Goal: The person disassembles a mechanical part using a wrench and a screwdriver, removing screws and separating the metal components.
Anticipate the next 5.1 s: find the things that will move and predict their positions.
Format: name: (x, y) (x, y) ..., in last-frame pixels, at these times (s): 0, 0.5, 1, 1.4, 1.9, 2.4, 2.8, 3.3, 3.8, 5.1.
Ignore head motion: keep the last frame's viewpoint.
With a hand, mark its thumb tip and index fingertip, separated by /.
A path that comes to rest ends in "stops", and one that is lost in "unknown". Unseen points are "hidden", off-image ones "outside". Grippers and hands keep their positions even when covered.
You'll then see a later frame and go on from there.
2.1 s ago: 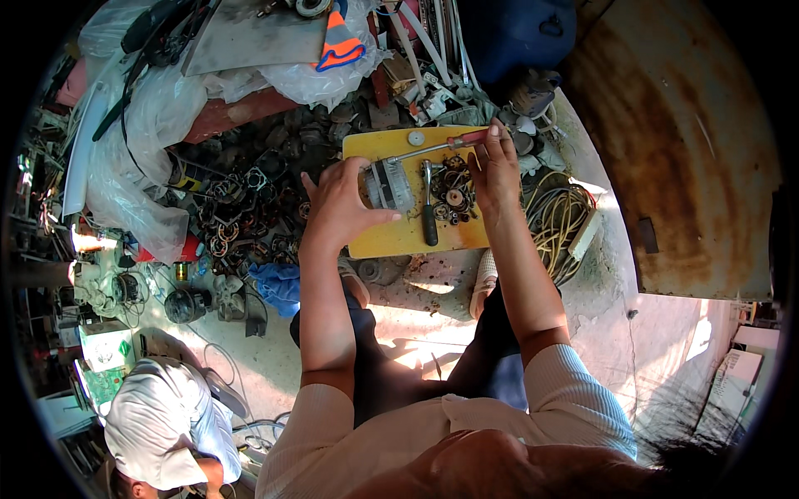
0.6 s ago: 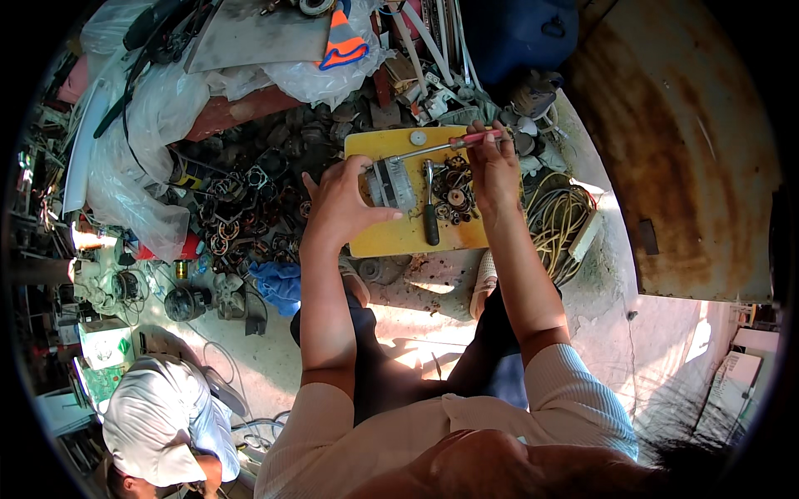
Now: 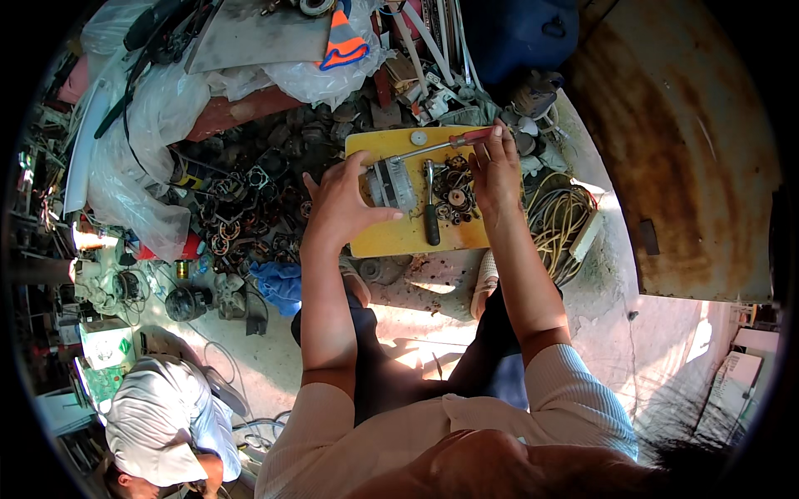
red-handled screwdriver: (446, 146) (448, 148) (448, 146) (447, 145) (448, 146) (449, 145) (448, 146) (449, 146) (445, 145) (500, 187)
right hand: (498, 130)/(494, 121) (501, 130)/(496, 122) (498, 131)/(494, 121) (500, 130)/(496, 121) (500, 132)/(497, 122) (501, 130)/(496, 121) (501, 131)/(498, 122) (499, 130)/(497, 122) (495, 130)/(495, 121) (493, 192)/(511, 188)

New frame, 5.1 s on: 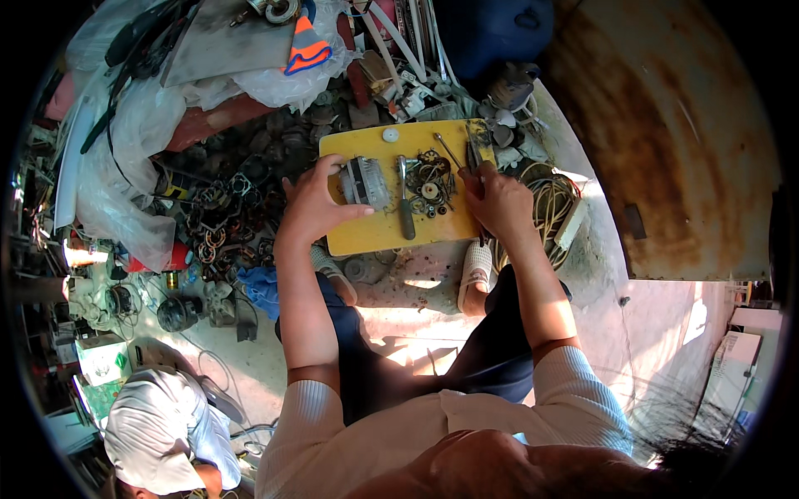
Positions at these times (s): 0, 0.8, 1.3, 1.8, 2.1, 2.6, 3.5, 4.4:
left hand: (367, 215)/(336, 158) (339, 165)/(337, 158) (343, 162)/(342, 164) (338, 160)/(340, 163) (340, 157)/(341, 160) (341, 157)/(347, 160) (342, 155)/(344, 162) (341, 165)/(342, 167)
right hand: (465, 183)/(485, 179) (389, 170)/(392, 152) (355, 198)/(375, 156) stops

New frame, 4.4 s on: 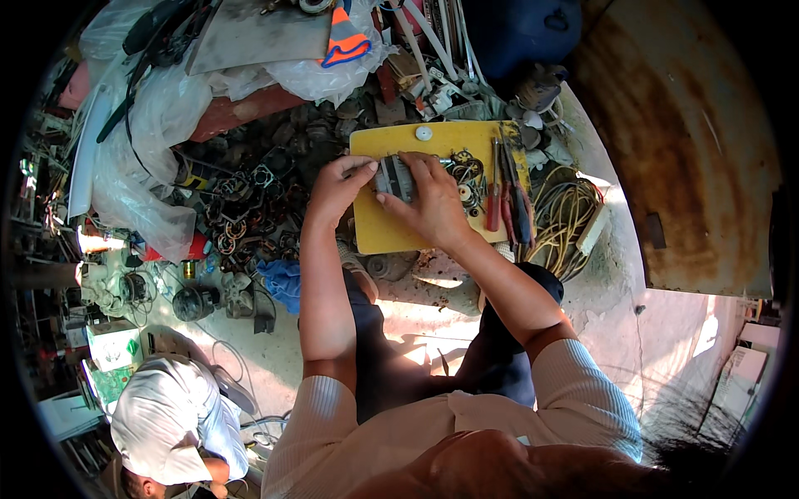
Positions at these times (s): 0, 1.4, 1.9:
left hand: (374, 162)/(373, 163) (373, 160)/(371, 158) (396, 165)/(396, 159)
right hand: (386, 197)/(407, 154) (408, 155)/(409, 157) (418, 151)/(418, 152)

